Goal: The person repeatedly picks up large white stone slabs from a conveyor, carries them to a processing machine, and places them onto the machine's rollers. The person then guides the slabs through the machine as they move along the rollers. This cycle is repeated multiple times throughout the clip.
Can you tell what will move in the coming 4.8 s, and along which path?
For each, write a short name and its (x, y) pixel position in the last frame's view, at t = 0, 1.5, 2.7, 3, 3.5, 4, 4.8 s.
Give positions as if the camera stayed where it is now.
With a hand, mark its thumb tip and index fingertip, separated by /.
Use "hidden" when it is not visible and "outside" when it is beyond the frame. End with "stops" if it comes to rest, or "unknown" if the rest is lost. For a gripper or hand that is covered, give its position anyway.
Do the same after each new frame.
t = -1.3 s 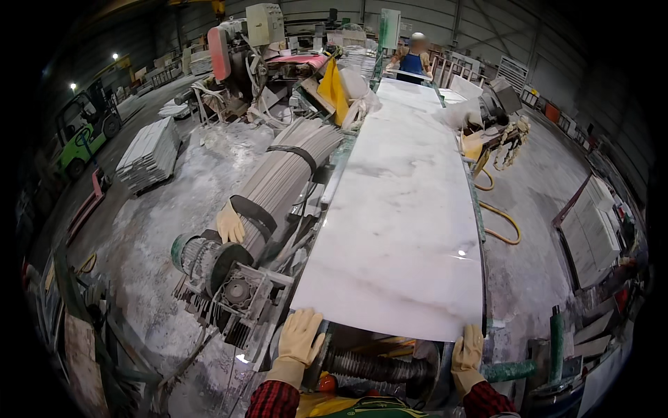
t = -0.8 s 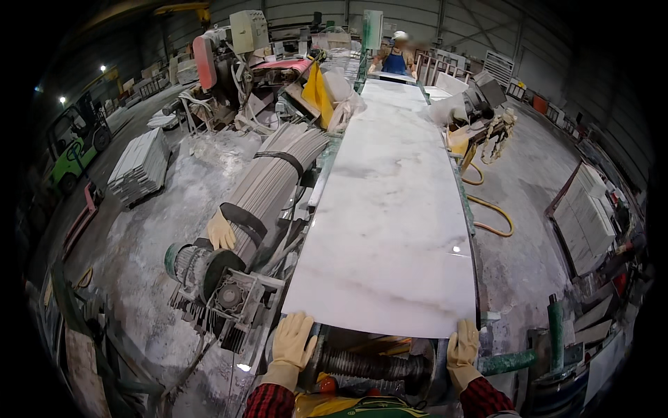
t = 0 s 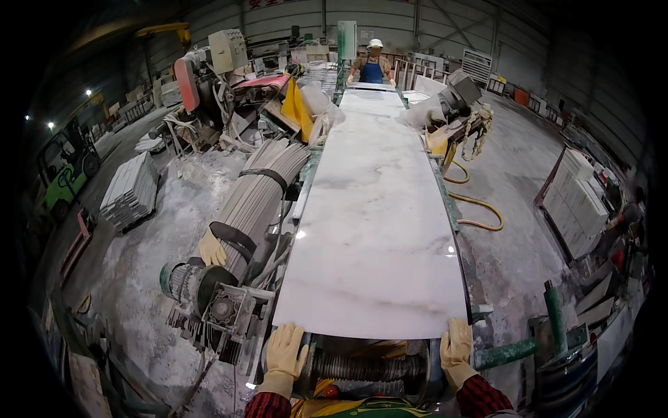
left hand: (306, 348)/(301, 331) (293, 327)/(288, 309) (290, 330)/(284, 313) (289, 331)/(283, 314) (288, 332)/(283, 315) (288, 333)/(282, 317) (288, 337)/(281, 321)
right hand: (448, 335)/(453, 322) (454, 335)/(458, 329) (457, 337)/(460, 335) (457, 338)/(462, 330) (458, 339)/(463, 334) (456, 342)/(461, 336) (456, 345)/(462, 337)

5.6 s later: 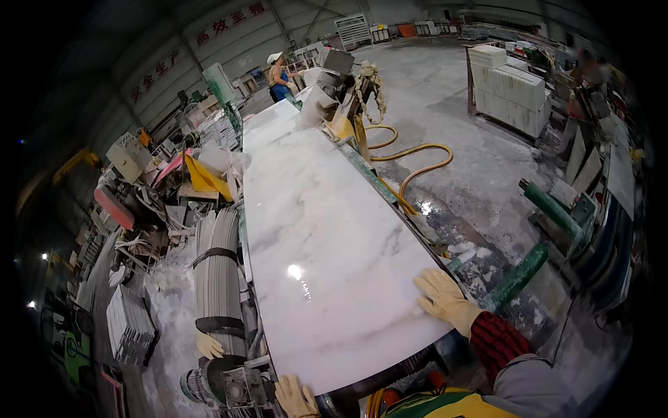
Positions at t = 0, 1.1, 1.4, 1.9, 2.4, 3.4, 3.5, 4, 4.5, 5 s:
white marble slab with brown vein: (357, 328) (358, 349) (350, 356) (353, 366) (370, 385) (499, 344) (513, 336) (608, 286) (607, 285) (619, 243)
left hand: (305, 387)/(292, 376) (313, 390)/(299, 379) (313, 390)/(300, 379) (318, 407)/(304, 393) (314, 398)/(301, 382) (385, 362)/(370, 355) (396, 356)/(383, 351) (554, 292)/(545, 299) (573, 277)/(562, 281) (585, 250)/(576, 255)
right hand: (422, 300)/(420, 281) (432, 371)/(431, 360) (408, 349)/(401, 347) (409, 362)/(406, 358) (435, 394)/(429, 396) (471, 377)/(465, 374) (486, 368)/(480, 365) (612, 291)/(607, 287) (604, 313)/(609, 293) (620, 280)/(618, 276)

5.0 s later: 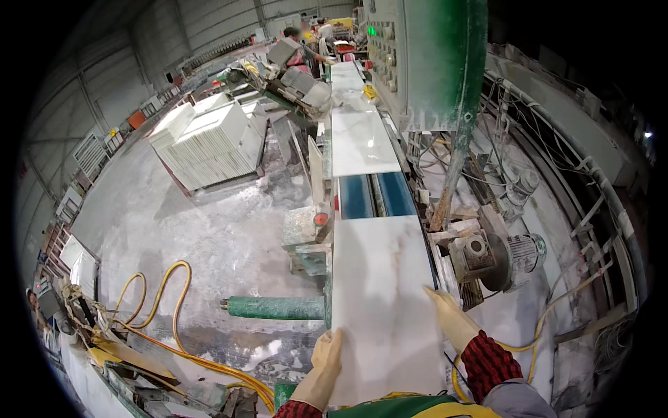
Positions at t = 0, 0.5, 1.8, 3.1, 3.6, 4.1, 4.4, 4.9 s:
white marble slab with brown vein: (384, 303) (381, 248) (378, 226) (374, 238) (374, 238) (374, 238) hidden hidden
left hand: (341, 331)/(338, 331) (346, 335)/(350, 344) (356, 311)/(365, 318) outside outside unknown
right hand: (430, 302)/(426, 293) (428, 318)/(423, 326) (427, 299)/(412, 314) (399, 362)/(401, 383) (365, 385)/(378, 398) outside outside outside

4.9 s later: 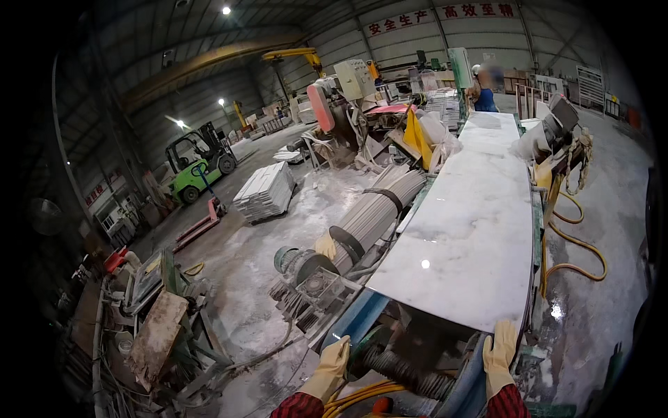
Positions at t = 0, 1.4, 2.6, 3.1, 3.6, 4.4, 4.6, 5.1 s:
white marble slab with grey veins: (454, 277) (453, 285) (452, 291) (451, 292) (451, 293) stops
left hand: (349, 344)/(349, 339) (392, 307)/(392, 293) (384, 312)/(385, 297) (383, 314)/(384, 298) (381, 315)/(383, 300) stops
right hand: (492, 339)/(502, 323) (501, 350)/(507, 339) (496, 343)/(504, 331) (497, 342)/(503, 331) (497, 346)/(503, 334) (496, 351)/(503, 337) stops

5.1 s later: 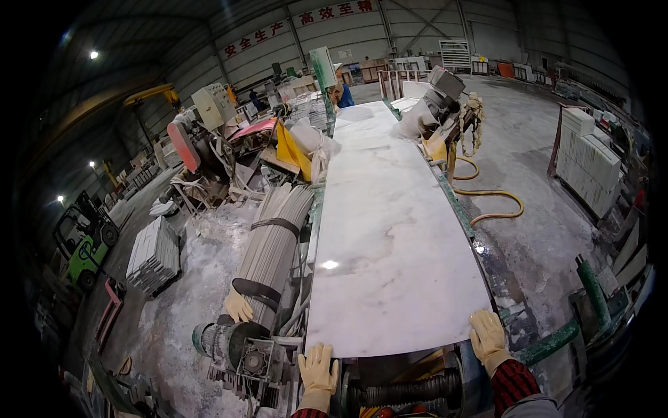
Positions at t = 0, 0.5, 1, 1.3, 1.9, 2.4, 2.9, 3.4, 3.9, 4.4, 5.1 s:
white marble slab with grey veins: (397, 308) (397, 311) (397, 312) (397, 313) (398, 316) (397, 317) (398, 318) stops
left hand: (337, 363)/(329, 349) (337, 364)/(329, 349) (336, 366)/(329, 350) (338, 368)/(331, 351) (339, 370)/(332, 353) (337, 372)/(332, 357) (338, 374)/(332, 359) (337, 376)/(332, 361) (337, 378)/(331, 363) stops
right hand: (474, 333)/(474, 319) (474, 334)/(474, 320) (475, 335)/(475, 322) (475, 336)/(475, 323) (476, 339)/(476, 327) (476, 340)/(477, 328) (476, 342)/(477, 329) (477, 344)/(478, 331) (477, 346)/(478, 334) (479, 347)/(479, 337) (478, 350)/(479, 341)

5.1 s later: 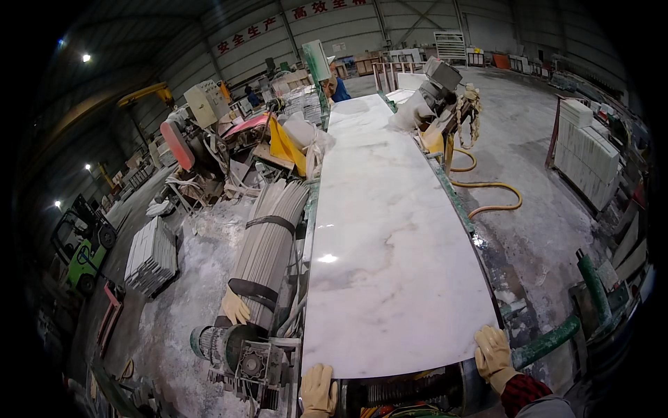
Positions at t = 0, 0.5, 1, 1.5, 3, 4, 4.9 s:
white marble slab with grey veins: (398, 323) (397, 325) (397, 327) (397, 329) (406, 334) (403, 342) (412, 384)
left hand: (338, 384)/(331, 369) (337, 386)/(330, 370) (336, 389)/(329, 373) (335, 391)/(327, 375) (335, 387)/(329, 371) (348, 393)/(349, 380) (379, 367)/(365, 356)
right hand: (480, 349)/(480, 340) (480, 353)/(479, 340) (481, 356)/(481, 342) (481, 358)/(482, 344) (482, 365)/(486, 353) (404, 380)/(395, 377) outside

